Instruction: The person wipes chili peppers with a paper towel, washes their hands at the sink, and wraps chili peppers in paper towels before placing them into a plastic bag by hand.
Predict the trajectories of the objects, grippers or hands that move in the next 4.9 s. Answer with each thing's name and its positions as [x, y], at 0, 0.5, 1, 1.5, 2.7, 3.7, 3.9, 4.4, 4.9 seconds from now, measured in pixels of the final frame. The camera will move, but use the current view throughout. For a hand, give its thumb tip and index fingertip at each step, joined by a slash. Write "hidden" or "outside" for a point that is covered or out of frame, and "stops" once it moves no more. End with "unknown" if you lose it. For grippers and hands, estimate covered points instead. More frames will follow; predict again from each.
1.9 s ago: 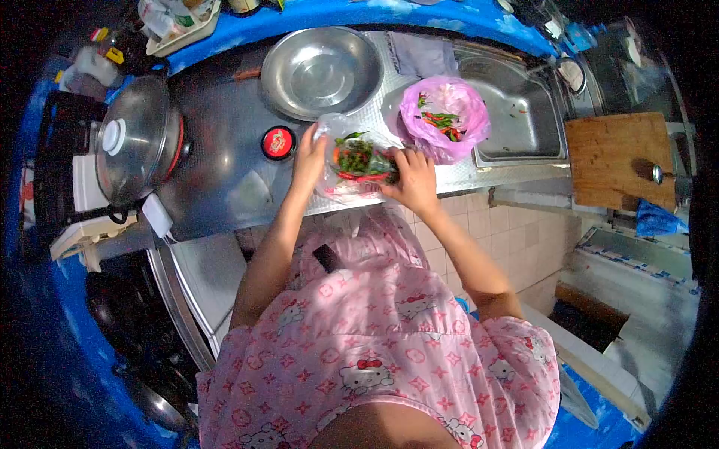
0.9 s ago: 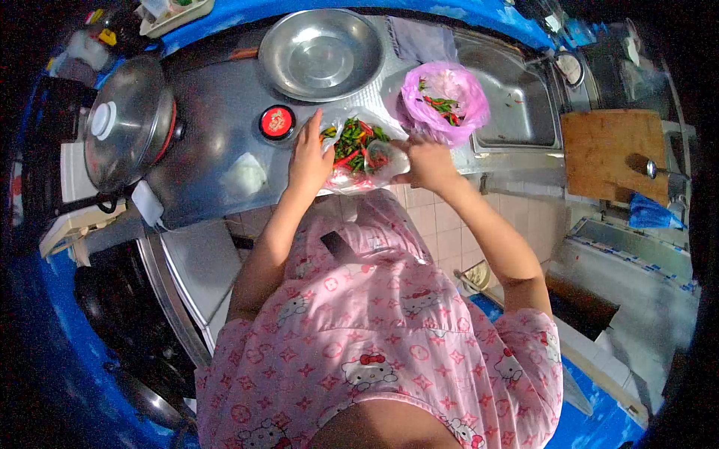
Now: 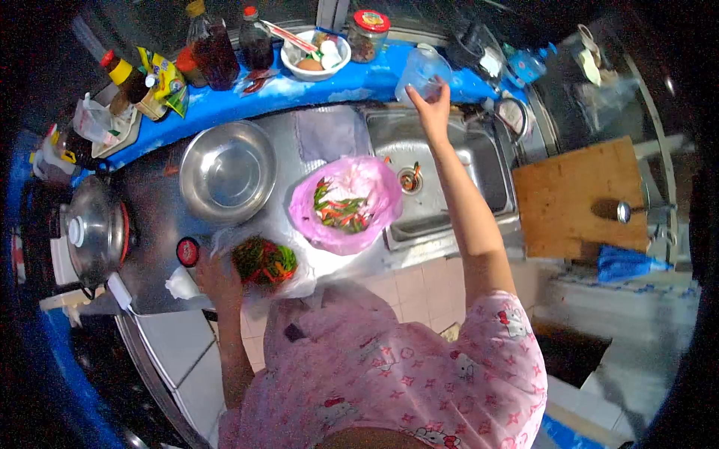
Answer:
clear plastic cup: [424, 76] [402, 57] [396, 56] [396, 56] hidden hidden hidden hidden hidden
clear plastic bag of chili peppers: [258, 260] [260, 268] [269, 263] [278, 257] [271, 253] [259, 249] stops
white paper towel: [182, 284] [182, 284] [182, 284] [182, 284] [198, 286] [418, 241] [421, 230] [365, 211] [362, 210]
green chili pepper: hidden hidden hidden hidden hidden hidden hidden [358, 216] [334, 206]
left hand: [230, 264]/[216, 253] [239, 274]/[223, 260] [237, 253]/[227, 251] [222, 262]/[224, 264] [196, 291]/[189, 281] [362, 219]/[355, 217] [365, 219]/[357, 218] [352, 204]/[352, 202] [320, 199]/[320, 197]
right hand: [409, 89]/[433, 78] [391, 69]/[421, 60] [309, 268]/[309, 248] [310, 247]/[306, 235] [283, 293]/[283, 285] [430, 241]/[426, 236] [432, 228]/[426, 223] [363, 222]/[359, 212] [378, 202]/[368, 199]

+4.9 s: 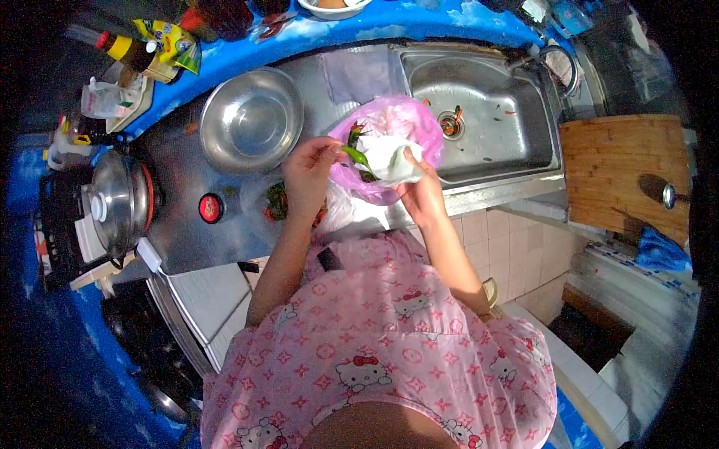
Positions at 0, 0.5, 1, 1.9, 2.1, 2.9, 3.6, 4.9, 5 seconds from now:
white paper towel: [390, 158] [364, 175] [353, 180] [412, 204] [425, 201] [397, 162] [405, 175] [403, 182] [391, 179]
green chili pepper: [355, 155] [338, 155] [349, 194] hidden hidden hidden hidden hidden hidden
orange chili pepper: hidden hidden hidden hidden hidden hidden [389, 165] [362, 181] [372, 197]
left hand: [339, 148]/[339, 145] [336, 155]/[341, 150] [347, 178]/[358, 189] [350, 191]/[349, 183] [378, 183]/[378, 179] [388, 169]/[392, 170] [380, 174]/[374, 168] [361, 174]/[368, 178] [372, 189]/[376, 195]
right hand: [408, 149]/[397, 146] [368, 167]/[362, 160] [362, 186]/[354, 165] [418, 197]/[415, 194] [437, 194]/[429, 191] [402, 176]/[402, 161] [419, 169]/[417, 156] [413, 187]/[414, 172] [398, 184]/[402, 164]

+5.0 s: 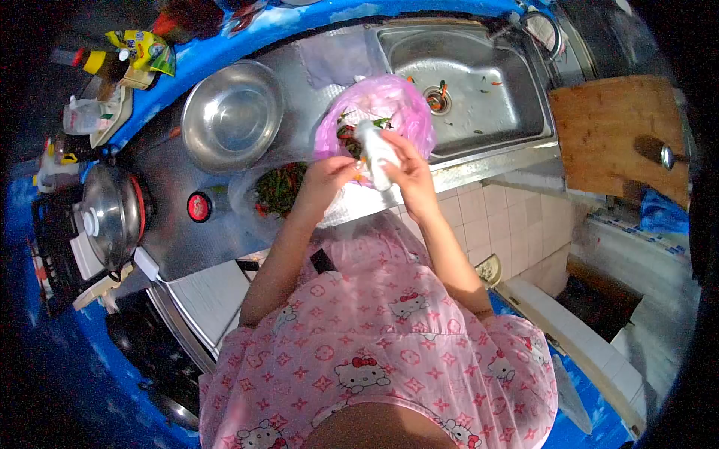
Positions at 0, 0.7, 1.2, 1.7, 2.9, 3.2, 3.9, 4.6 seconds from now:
white paper towel: [376, 154] [428, 161] [425, 155] [372, 135] [371, 135] [384, 146] [351, 175] [401, 176]
slim green chili pepper: hidden hidden hidden hidden hidden [352, 138] [324, 154] [300, 169]
left hand: [357, 167]/[363, 172] [321, 171]/[314, 163] [373, 145]/[370, 140] [363, 137]/[367, 133] [358, 129]/[363, 128] [340, 136]/[342, 135] [337, 175]/[337, 173] [293, 162]/[293, 162]
right hand: [384, 158]/[386, 137] [442, 156]/[438, 151] [444, 154]/[430, 140] [379, 148]/[378, 127] [381, 153]/[379, 136] [391, 144]/[392, 134] [345, 175]/[348, 165] [400, 176]/[402, 166]

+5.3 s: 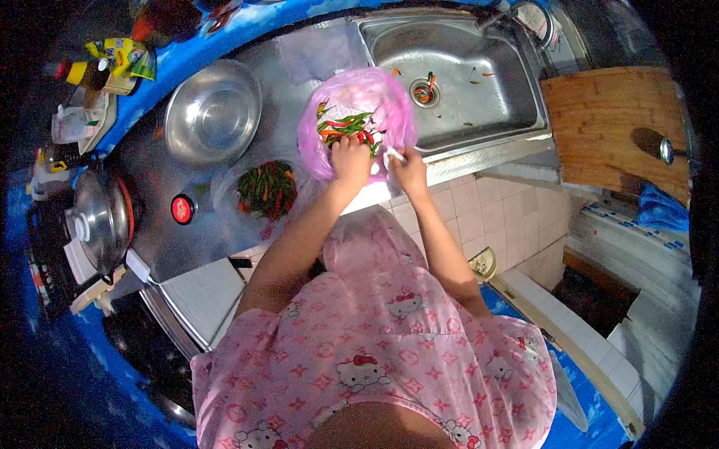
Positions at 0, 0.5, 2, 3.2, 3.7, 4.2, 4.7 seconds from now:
white paper towel: [392, 158] [400, 148] [311, 124] [244, 110] [273, 111] [268, 114] [230, 150]
green chili pepper: hidden [373, 139] [324, 101] [297, 78] [310, 39] [258, 104] [271, 156]
left hand: [370, 159]/[363, 155] [373, 139]/[371, 137] [288, 119]/[310, 97] [236, 109]/[232, 85] [282, 117]/[260, 98] [236, 111]/[240, 84] [211, 141]/[207, 129]
right hand: [394, 158]/[396, 154] [414, 142]/[404, 136] [331, 90]/[323, 85] [287, 40]/[320, 60] outside/[332, 31] [278, 117]/[269, 87] [291, 162]/[289, 162]

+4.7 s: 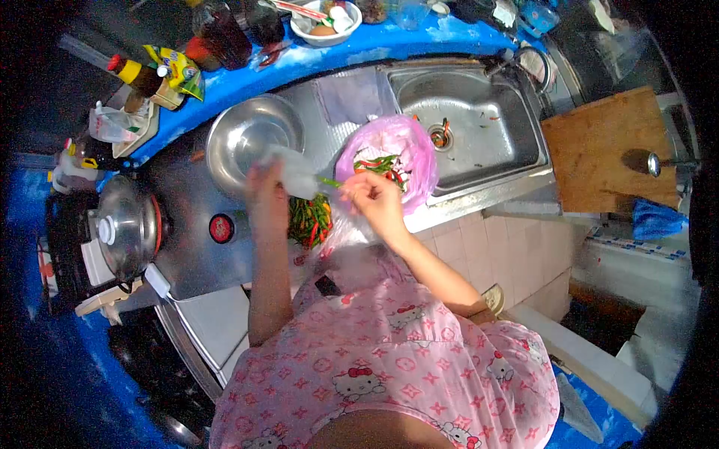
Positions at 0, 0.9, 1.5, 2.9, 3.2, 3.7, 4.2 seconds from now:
white paper towel: [292, 174] [324, 186] [377, 168] [359, 181] [292, 191] [289, 219] [279, 236]
green chili pepper: hidden hidden [383, 158] [379, 173] [355, 188] [313, 219] [312, 206]
left hand: [277, 164]/[272, 153] [307, 176]/[312, 166] [370, 167]/[372, 153] [366, 178]/[365, 168] [292, 184]/[286, 177] [285, 213]/[284, 206] [279, 232]/[271, 222]
right hand: [347, 190]/[345, 190] [390, 188]/[390, 179] [386, 168]/[389, 163] [390, 162]/[390, 160] [368, 175]/[367, 174] [318, 209]/[320, 206] [324, 197]/[328, 196]

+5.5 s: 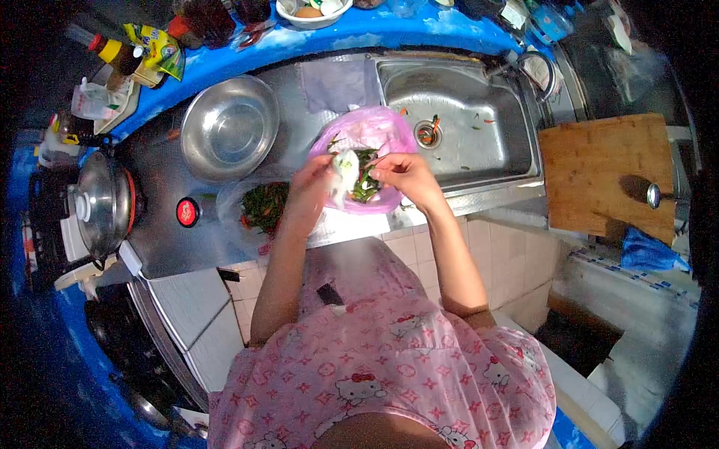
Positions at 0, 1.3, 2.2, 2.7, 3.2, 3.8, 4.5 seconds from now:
white paper towel: [345, 175] [304, 177] [211, 209] [238, 204] [320, 204] [302, 180] [348, 172]
small green chili pepper: [368, 167] [302, 159] hidden hidden hidden hidden hidden
yellow-orange chili pepper: hidden hidden hidden hidden hidden [363, 161] [343, 159]
left hand: [336, 172]/[341, 164] [296, 168]/[299, 159] [204, 203]/[211, 194] [223, 193]/[237, 184] [315, 191]/[326, 186] [292, 181]/[296, 168] [347, 164]/[340, 152]
right hand: [374, 173]/[373, 172] [323, 164]/[323, 169] [303, 198]/[303, 195] [366, 187]/[370, 179] [350, 204]/[355, 196] [369, 170]/[363, 165] [367, 174]/[363, 167]

